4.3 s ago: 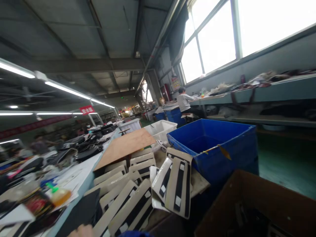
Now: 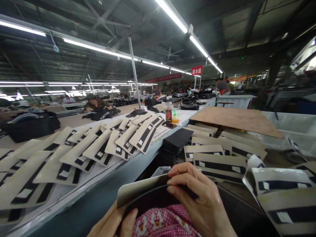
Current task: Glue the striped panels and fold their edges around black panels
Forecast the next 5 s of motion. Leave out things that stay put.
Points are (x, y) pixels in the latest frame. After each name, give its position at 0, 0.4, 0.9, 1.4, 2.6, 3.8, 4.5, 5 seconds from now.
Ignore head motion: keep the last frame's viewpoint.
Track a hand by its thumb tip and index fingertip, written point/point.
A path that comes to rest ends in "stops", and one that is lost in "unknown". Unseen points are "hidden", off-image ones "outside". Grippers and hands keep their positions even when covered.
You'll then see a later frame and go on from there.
black rectangular panel: (160, 197) (155, 206) (156, 210) (154, 202) (150, 211) (155, 205) (160, 205) (164, 205)
beige panel with black stripes: (138, 188) (135, 203) (137, 205) (142, 182) (145, 178) (148, 186) (159, 185) (155, 194)
right hand: (168, 182)/(169, 189) (165, 187)/(169, 197) (167, 188)/(169, 199) (169, 180)/(170, 191) (166, 183)/(168, 192) (168, 185)/(166, 197) (166, 181)/(168, 194) (159, 191)/(160, 199)

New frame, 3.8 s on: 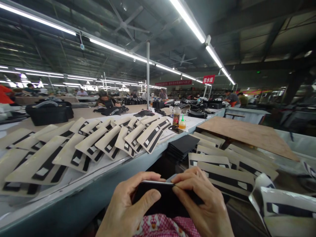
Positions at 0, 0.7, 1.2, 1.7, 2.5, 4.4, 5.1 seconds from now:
black rectangular panel: (165, 201) (169, 202) (171, 204) (157, 190) (165, 206) (165, 206) (164, 203)
beige panel with black stripes: (159, 182) (169, 183) (163, 191) (167, 169) (163, 185) stops
left hand: (157, 183)/(159, 178) (156, 186)/(167, 185) unknown
right hand: (177, 185)/(177, 195) (175, 181)/(178, 193) (167, 190)/(168, 197) (168, 183)/(168, 177) (180, 180)/(188, 189) (182, 173)/(186, 183) (182, 176)/(189, 186)

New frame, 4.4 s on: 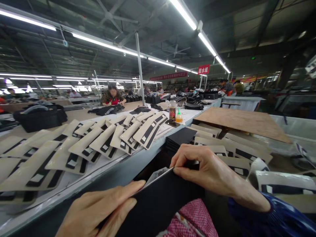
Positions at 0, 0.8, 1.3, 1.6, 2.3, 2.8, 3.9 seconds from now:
black rectangular panel: (158, 201) (156, 198) (159, 200) (157, 199) (158, 190) (161, 191) (169, 189)
beige panel with black stripes: (156, 179) (155, 179) (155, 180) (154, 179) (156, 173) (159, 172) (163, 169)
left hand: (130, 198)/(141, 186) (121, 210)/(136, 196) unknown
right hand: (175, 167)/(179, 176) (175, 169)/(181, 179) (175, 172)/(180, 179) (174, 169)/(177, 179) (176, 164)/(176, 172) (176, 164)/(178, 174) (172, 169)/(172, 177)

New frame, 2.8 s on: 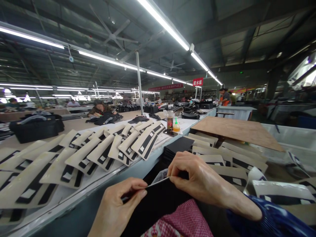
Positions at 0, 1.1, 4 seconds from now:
black rectangular panel: (159, 203) (167, 200) (169, 201)
beige panel with black stripes: (157, 182) (161, 179) (161, 168)
left hand: (144, 188)/(147, 191) (158, 187)/(166, 186) (149, 197)/(151, 187)
right hand: (173, 174)/(175, 184) (169, 180)/(170, 187) (170, 166)/(175, 174)

